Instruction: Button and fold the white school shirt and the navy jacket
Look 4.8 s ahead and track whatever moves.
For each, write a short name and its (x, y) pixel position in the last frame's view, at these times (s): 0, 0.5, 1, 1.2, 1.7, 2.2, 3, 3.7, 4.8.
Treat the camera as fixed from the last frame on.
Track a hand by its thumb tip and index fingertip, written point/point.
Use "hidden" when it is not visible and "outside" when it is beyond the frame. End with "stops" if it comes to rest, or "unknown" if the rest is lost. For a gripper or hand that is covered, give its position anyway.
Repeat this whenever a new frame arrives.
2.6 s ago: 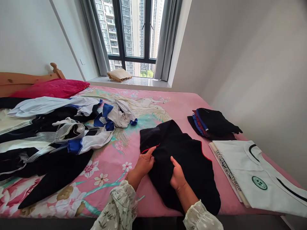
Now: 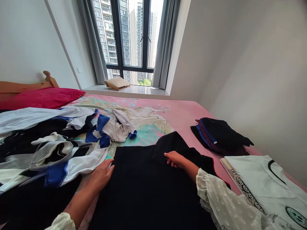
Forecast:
navy jacket with red trim: (161, 188) (162, 175) (157, 173) (153, 174) (154, 178) (164, 174) (168, 194) stops
left hand: (114, 165)/(115, 160) (121, 148)/(121, 144) (119, 147)/(118, 147) (119, 148)/(117, 147) (119, 145)/(118, 145) (150, 172)/(148, 162) (161, 190)/(156, 172) outside outside
right hand: (164, 154)/(167, 159) (177, 124)/(179, 122) (176, 128)/(177, 128) (175, 131)/(176, 131) (181, 175)/(179, 162) (193, 145)/(194, 144) (247, 224)/(244, 210) (240, 212)/(234, 200) outside/(214, 209)

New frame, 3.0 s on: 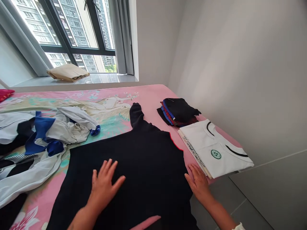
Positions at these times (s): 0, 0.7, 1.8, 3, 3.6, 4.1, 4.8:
navy jacket with red trim: (132, 176) (132, 176) (132, 176) (153, 161) (153, 160) (151, 161) (136, 175)
left hand: (121, 177)/(117, 163) outside/(97, 229) outside/(85, 227) (125, 193)/(130, 179) (139, 192)/(136, 176) (97, 150)/(99, 148) (34, 191)/(66, 182)
right hand: (187, 174)/(188, 165) (178, 169)/(177, 161) (168, 187)/(168, 172) (141, 162)/(131, 166) (143, 161)/(133, 165) (140, 166)/(137, 166) outside/(91, 219)

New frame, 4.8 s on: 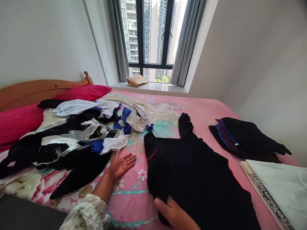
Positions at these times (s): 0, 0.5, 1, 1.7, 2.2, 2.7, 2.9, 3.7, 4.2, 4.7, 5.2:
navy jacket with red trim: (192, 179) (182, 181) (180, 174) stops
left hand: (121, 149)/(133, 153) (133, 169)/(131, 169) (129, 173)/(127, 163) (152, 147)/(146, 139) unknown
right hand: (162, 208)/(156, 191) (144, 196)/(146, 177) (138, 190)/(143, 173) (145, 183)/(147, 168) (153, 180)/(154, 166) (251, 212)/(254, 200) (202, 194)/(200, 177) (211, 161)/(212, 154) (198, 152)/(199, 146) (185, 152)/(185, 144) (201, 147)/(206, 143)

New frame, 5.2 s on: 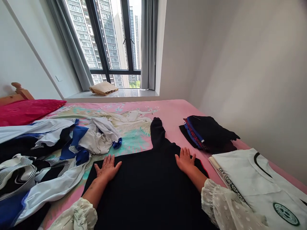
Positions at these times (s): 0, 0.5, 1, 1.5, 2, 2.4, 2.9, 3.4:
right hand: (175, 157)/(179, 150) (189, 170)/(193, 160) (189, 195)/(192, 179) outside/(212, 208) outside outside outside outside

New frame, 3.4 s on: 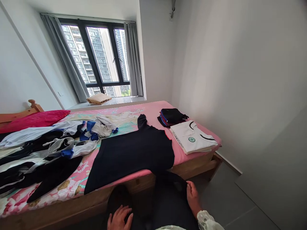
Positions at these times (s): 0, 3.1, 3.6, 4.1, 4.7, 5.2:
right hand: (188, 184)/(184, 183) (165, 136)/(165, 138) (167, 144)/(169, 147) (162, 142)/(164, 142) (150, 135)/(157, 134) (153, 128)/(154, 131)

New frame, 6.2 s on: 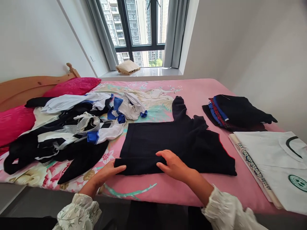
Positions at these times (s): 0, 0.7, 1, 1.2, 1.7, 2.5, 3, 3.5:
navy jacket with red trim: (174, 144) (173, 147) (175, 145) (175, 145) (170, 145) (167, 147) (173, 144) (169, 142)
left hand: (126, 167)/(128, 164) (121, 180)/(123, 178) (125, 167)/(126, 167) (125, 165)/(124, 160) (144, 173)/(143, 158) (168, 169)/(170, 157) (183, 169)/(185, 156) (198, 144)/(189, 135)
right hand: (160, 163)/(157, 155) (150, 181)/(144, 173) (146, 167)/(146, 164) (152, 160)/(155, 158) (160, 173)/(159, 158) (230, 162)/(230, 160) (247, 169)/(244, 165) (239, 176)/(235, 169)

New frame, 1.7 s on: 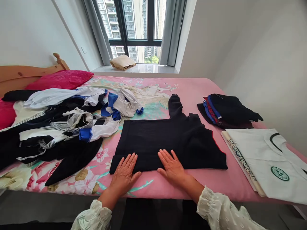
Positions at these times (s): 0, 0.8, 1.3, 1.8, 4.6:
left hand: (141, 171)/(140, 155) (166, 166)/(168, 154) (180, 166)/(182, 152) (195, 141)/(185, 133) unknown
right hand: (157, 169)/(157, 155) (223, 158)/(223, 156) (239, 164)/(236, 160) (231, 170)/(228, 164) (205, 174)/(200, 161)

